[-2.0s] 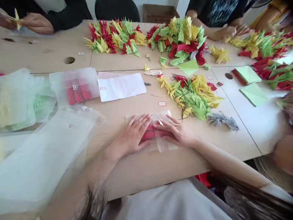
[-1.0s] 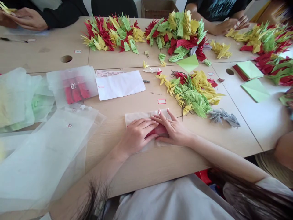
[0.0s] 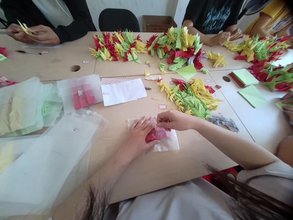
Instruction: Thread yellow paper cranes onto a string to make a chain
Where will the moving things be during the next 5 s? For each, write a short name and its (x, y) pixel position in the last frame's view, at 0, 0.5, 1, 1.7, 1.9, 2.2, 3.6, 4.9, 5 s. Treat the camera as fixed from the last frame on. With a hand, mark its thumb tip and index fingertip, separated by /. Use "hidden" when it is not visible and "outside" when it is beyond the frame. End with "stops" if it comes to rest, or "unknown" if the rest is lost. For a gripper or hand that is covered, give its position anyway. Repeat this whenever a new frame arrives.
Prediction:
translucent bag of red paper cranes: (154, 134) (154, 135) (154, 135) (154, 135) (153, 133) (152, 134) (147, 138) (150, 136) (150, 136)
left hand: (159, 141)/(156, 122) (160, 143)/(156, 121) (160, 142)/(156, 122) (160, 143)/(156, 121) (159, 142)/(154, 119) (158, 142)/(152, 117) (140, 134)/(134, 108) (155, 147)/(149, 122) (155, 148)/(148, 122)
right hand: (158, 126)/(163, 129) (157, 128)/(158, 129) (156, 128)/(158, 128) (157, 119)/(156, 115) (160, 144)/(152, 125) (159, 152)/(152, 126) (147, 142)/(144, 114) (152, 149)/(149, 122) (152, 149)/(149, 122)

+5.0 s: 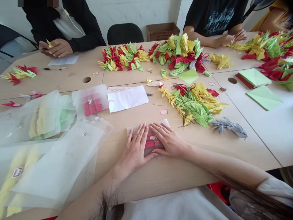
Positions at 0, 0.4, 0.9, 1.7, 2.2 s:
translucent bag of red paper cranes: (151, 141) (148, 142) (146, 143) (155, 144) (161, 143)
left hand: (156, 153)/(149, 127) (151, 146)/(138, 126) (138, 141)/(129, 124) (136, 143)/(125, 127) (159, 147)/(162, 139)
right hand: (153, 154)/(150, 127) (152, 152)/(149, 128) (156, 145)/(153, 124) (167, 143)/(166, 117) (180, 116)/(171, 111)

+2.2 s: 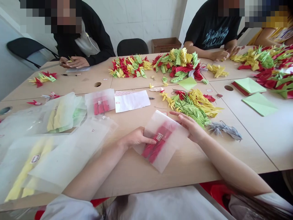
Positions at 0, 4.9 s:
translucent bag of red paper cranes: (160, 140) (35, 164)
empty translucent plastic bag: (73, 156) (96, 156)
stack of empty translucent bags: (81, 158) (97, 155)
small red-bordered sticker: (93, 130) (101, 131)
left hand: (158, 143)/(161, 137) (100, 134)/(90, 127)

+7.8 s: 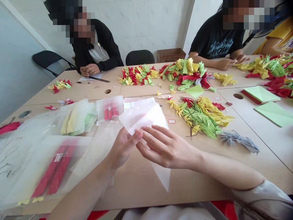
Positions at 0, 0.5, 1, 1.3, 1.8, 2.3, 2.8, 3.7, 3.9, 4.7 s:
empty translucent plastic bag: (151, 131) (158, 143) (159, 149) (160, 152) (160, 152) (160, 153) (161, 154) (161, 152) stops
small red-bordered sticker: (137, 108) (166, 111) (161, 116) (160, 118) (161, 119) (160, 119) (161, 120) (160, 119) (161, 120) (162, 117)
left hand: (140, 131)/(144, 116) (158, 121)/(163, 120) (160, 119)/(161, 120) (162, 118)/(162, 118) (162, 120)/(163, 119) (162, 119)/(162, 119) (163, 120)/(163, 121) (161, 119)/(163, 119) stops
right hand: (148, 149)/(139, 145) (175, 114)/(172, 97) (170, 114)/(166, 111) (164, 119)/(161, 118) (164, 119)/(161, 121) (162, 119)/(160, 121) (164, 119)/(162, 122) (163, 119)/(160, 120) (162, 119)/(161, 121) (162, 115)/(161, 120)

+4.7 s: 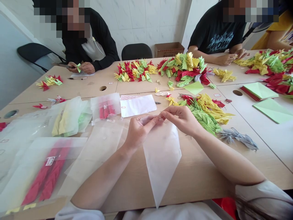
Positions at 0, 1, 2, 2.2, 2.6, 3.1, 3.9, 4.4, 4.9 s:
empty translucent plastic bag: (161, 153) (163, 151) (158, 142) (159, 139) (161, 127) (165, 116) (161, 130) stops
small red-bordered sticker: (162, 117) (172, 100) hidden hidden hidden hidden hidden hidden hidden
left hand: (161, 118)/(163, 117) (162, 119)/(161, 118) (152, 111)/(154, 110) (147, 107)/(152, 106) (144, 107)/(147, 101) (142, 105)/(136, 98) (157, 114)/(157, 113) (159, 116)/(158, 116) (160, 118)/(159, 117)
right hand: (162, 114)/(161, 120) (170, 99)/(172, 106) (166, 110)/(169, 105) (167, 109)/(168, 107) (155, 125)/(159, 119) (174, 107)/(172, 111) (160, 117)/(160, 115) (163, 115)/(162, 118) (169, 109)/(167, 111)

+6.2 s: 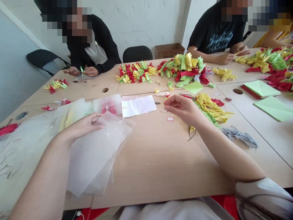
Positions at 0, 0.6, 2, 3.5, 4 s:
empty translucent plastic bag: (96, 150) (91, 157) (91, 157) hidden (89, 146)
stack of empty translucent bags: (104, 162) (104, 162) (104, 162) hidden (88, 153)
left hand: (108, 123)/(105, 115) (154, 133)/(154, 139) (152, 132)/(153, 132) unknown
right hand: (164, 108)/(165, 106) (159, 135)/(150, 133) (157, 135)/(154, 126) (108, 165)/(105, 166) (93, 161)/(94, 162)

